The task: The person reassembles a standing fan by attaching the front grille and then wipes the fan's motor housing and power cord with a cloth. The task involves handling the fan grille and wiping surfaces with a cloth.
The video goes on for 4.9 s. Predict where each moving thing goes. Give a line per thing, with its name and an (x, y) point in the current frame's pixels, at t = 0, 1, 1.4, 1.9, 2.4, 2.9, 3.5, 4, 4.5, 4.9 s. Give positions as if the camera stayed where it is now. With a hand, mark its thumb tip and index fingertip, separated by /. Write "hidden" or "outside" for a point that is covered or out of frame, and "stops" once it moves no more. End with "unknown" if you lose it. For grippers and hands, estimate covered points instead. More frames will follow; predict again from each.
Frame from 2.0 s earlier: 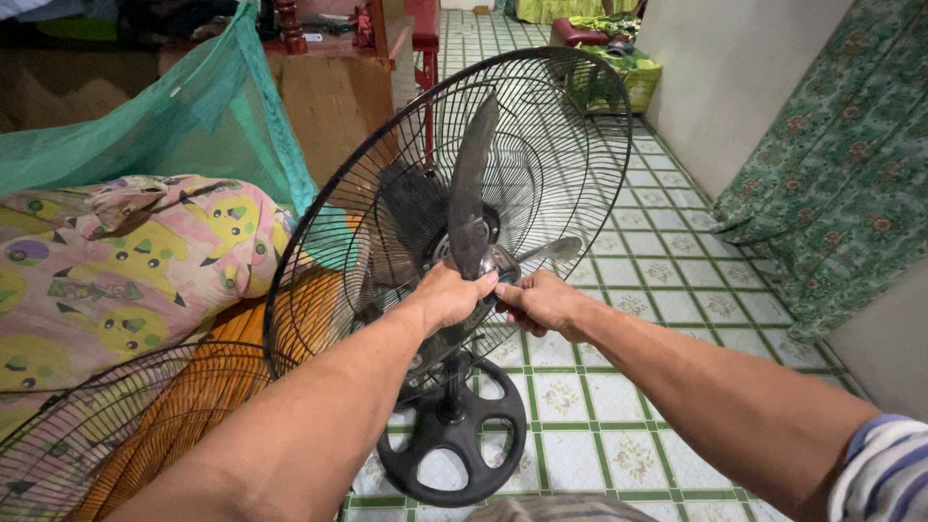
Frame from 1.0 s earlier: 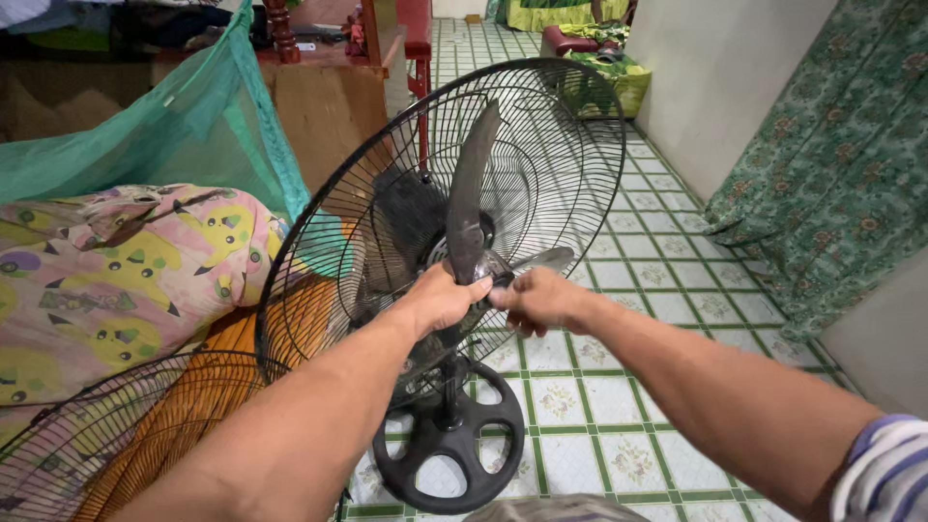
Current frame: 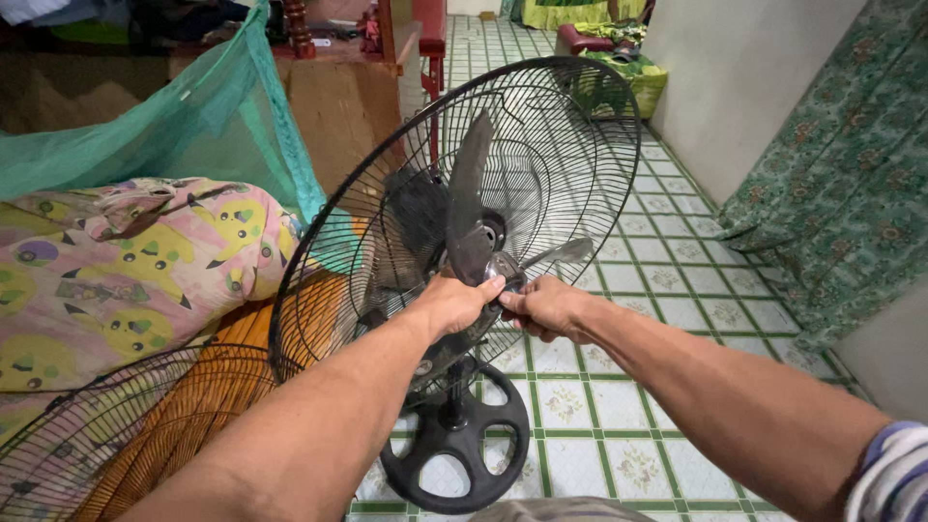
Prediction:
black standing fan: (461, 270) (461, 269) (465, 266) (469, 266) (475, 270) (479, 263) (478, 263) (456, 274) stops
left hand: (500, 279)/(483, 277) (505, 276)/(490, 278) (507, 275)/(499, 279) (512, 277)/(493, 272) (519, 281)/(503, 277) (521, 276)/(507, 284) (508, 296)/(488, 270) (445, 359)/(431, 366) outside outside
right hand: (501, 296)/(511, 321) (525, 282)/(503, 294) (524, 281)/(509, 293) (530, 278)/(515, 296) (533, 277)/(521, 304) (550, 279)/(518, 309) (559, 299)/(522, 322) (476, 338)/(474, 363) (357, 436)/(363, 464) (249, 519)/outside

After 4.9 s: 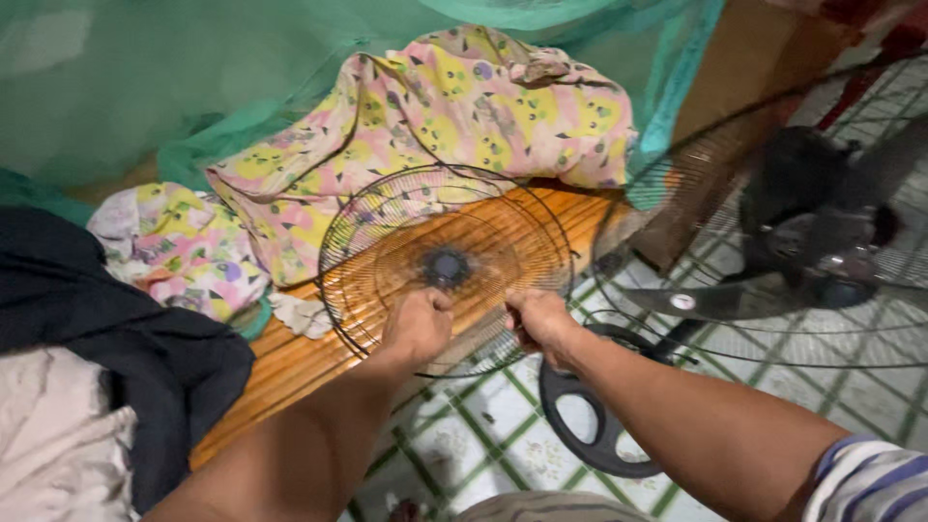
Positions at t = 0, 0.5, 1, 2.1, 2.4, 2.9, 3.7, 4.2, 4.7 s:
round wire front grille: (445, 268) (445, 268) (443, 265) (426, 201) (465, 185) (503, 211) (703, 241) (758, 227) (736, 234)
left hand: (449, 312)/(449, 307) (384, 333)/(394, 326) (368, 339)/(366, 350) (395, 201)/(401, 180) (368, 173)/(344, 126) (412, 175)/(383, 155) (518, 220)/(470, 206) (580, 227)/(524, 197) (591, 241)/(529, 202)
right hand: (508, 291)/(509, 309) (434, 310)/(440, 317) (423, 301)/(432, 309) (413, 231)/(442, 232) (436, 187)/(454, 193) (656, 244)/(652, 263) outside outside outside

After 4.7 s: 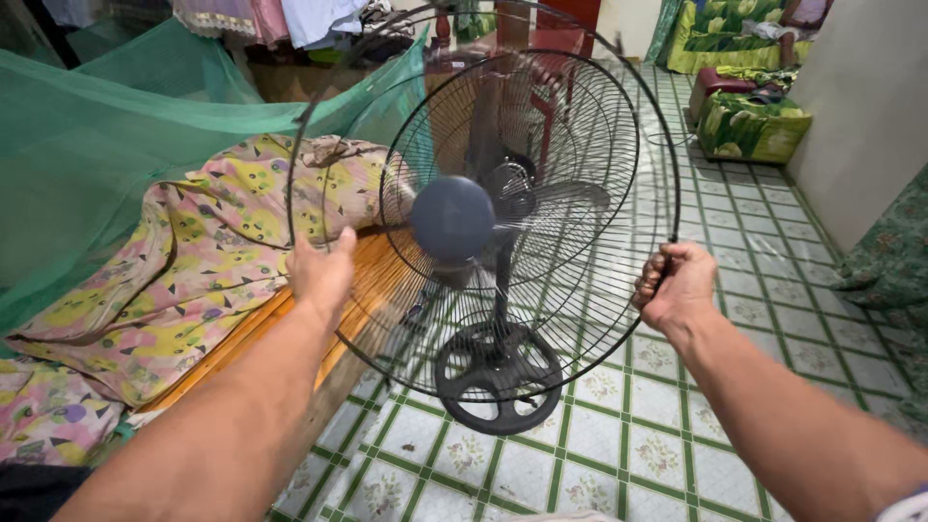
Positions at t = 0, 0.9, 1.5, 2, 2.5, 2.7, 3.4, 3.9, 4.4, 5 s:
black standing fan: (508, 218) (508, 218) (508, 218) (508, 218) (508, 218) (508, 218) (508, 218) (495, 202) stops
round wire front grille: (467, 210) (477, 320) (484, 300) (475, 264) (488, 227) (503, 211) (505, 195) stops
left hand: (352, 232)/(303, 229) (458, 197)/(434, 183) (361, 196)/(355, 219) (364, 182)/(362, 200) (357, 158)/(358, 176) (369, 145)/(370, 163) (361, 140)/(356, 151) (370, 136)/(364, 150) (372, 143)/(365, 155) (374, 145)/(365, 154)
right hand: (666, 244)/(669, 262) (556, 209)/(564, 218) (586, 182)/(590, 191) (564, 166)/(560, 157) (663, 172)/(655, 181) (653, 160)/(635, 186) (641, 127)/(633, 147) (642, 131)/(635, 148) (641, 138)/(638, 150) (638, 139)/(629, 151)

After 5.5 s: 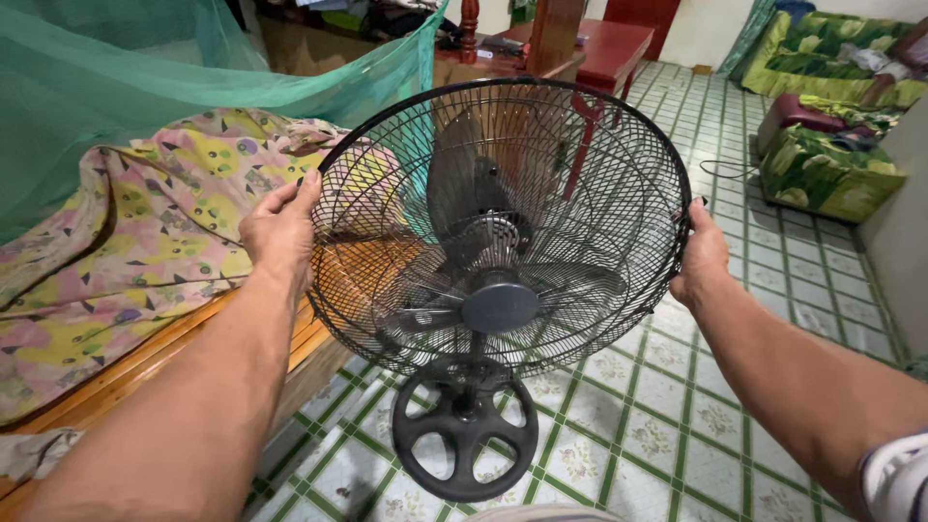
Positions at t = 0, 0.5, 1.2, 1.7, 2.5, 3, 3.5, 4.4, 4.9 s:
left hand: (312, 176)/(307, 182) (313, 178)/(311, 189) (309, 180)/(308, 191) (304, 193)/(300, 185) (312, 167)/(324, 189) (303, 163)/(302, 175) (303, 166)/(307, 192) (321, 178)/(299, 184) (322, 179)/(295, 186)
right hand: (697, 202)/(664, 203) (700, 202)/(673, 206) (707, 203)/(685, 209) (702, 205)/(684, 211) (704, 204)/(678, 211) (699, 197)/(655, 198) (703, 196)/(668, 202) (705, 197)/(674, 209) (696, 190)/(667, 203)

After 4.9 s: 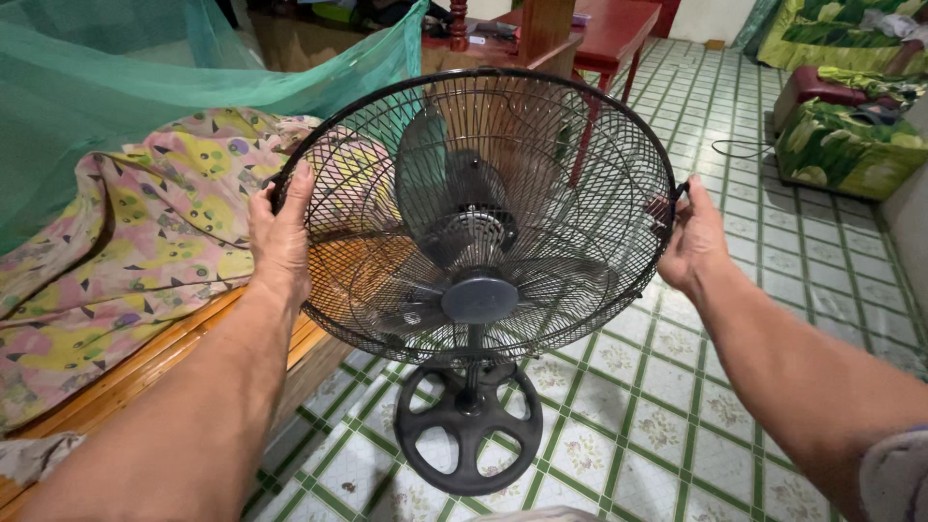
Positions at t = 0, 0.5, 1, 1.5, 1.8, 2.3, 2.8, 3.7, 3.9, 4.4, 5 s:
black standing fan: (476, 254) (477, 254) (476, 255) (476, 257) (474, 257) (478, 257) (477, 257) (466, 254) (458, 256) (403, 269) (394, 278)
round wire front grille: (480, 244) (485, 242) (485, 245) (477, 250) (474, 248) (477, 247) (475, 250) (476, 244) (476, 246) (439, 254) (432, 264)
left hand: (308, 173)/(285, 180) (296, 172)/(291, 182) (276, 167)/(293, 193) (267, 167)/(279, 176) (266, 168)/(277, 175) (268, 168)/(281, 180) (262, 168)/(280, 182) (274, 165)/(290, 177) (274, 170)/(295, 179) (265, 181)/(293, 177) (290, 213)/(300, 195)
right hand: (700, 175)/(670, 189) (719, 178)/(681, 197) (706, 183)/(680, 189) (684, 179)/(657, 197) (681, 174)/(651, 198) (674, 175)/(649, 181) (680, 186)/(637, 190) (614, 136)/(636, 112) (520, 132)/(546, 93) (329, 185)/(326, 125) (312, 246)/(311, 130)

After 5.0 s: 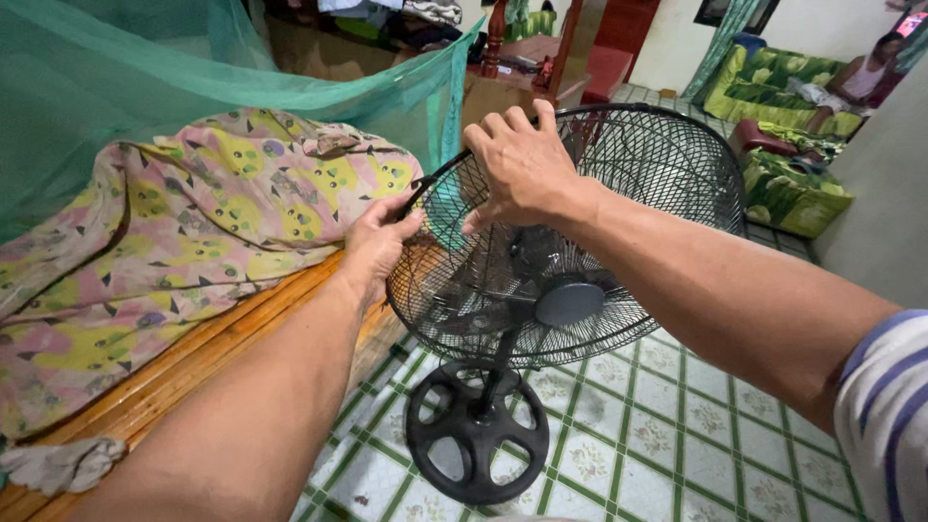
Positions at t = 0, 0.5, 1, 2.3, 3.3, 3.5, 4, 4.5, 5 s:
black standing fan: (529, 268) (520, 270) (482, 260) (457, 265) (457, 268) (459, 264) (513, 263) (526, 257) (513, 250)
round wire front grille: (568, 254) (558, 255) (525, 243) (498, 251) (499, 252) (497, 246) (556, 244) (560, 240) (543, 234)
left hand: (419, 211)/(418, 195) (390, 186)/(400, 202) (399, 186)/(413, 212) (398, 191)/(397, 212) (402, 197)/(404, 215) (386, 201)/(395, 208) (383, 304)/(392, 292) (397, 302)/(406, 300) (382, 287)/(406, 291)
right hand: (469, 237)/(474, 133) (459, 234)/(464, 136) (458, 244)/(458, 130) (436, 254)/(441, 141) (431, 255)/(439, 143) (429, 250)/(423, 135) (418, 265)/(397, 165) (414, 330)/(417, 318) (421, 324)/(429, 323)

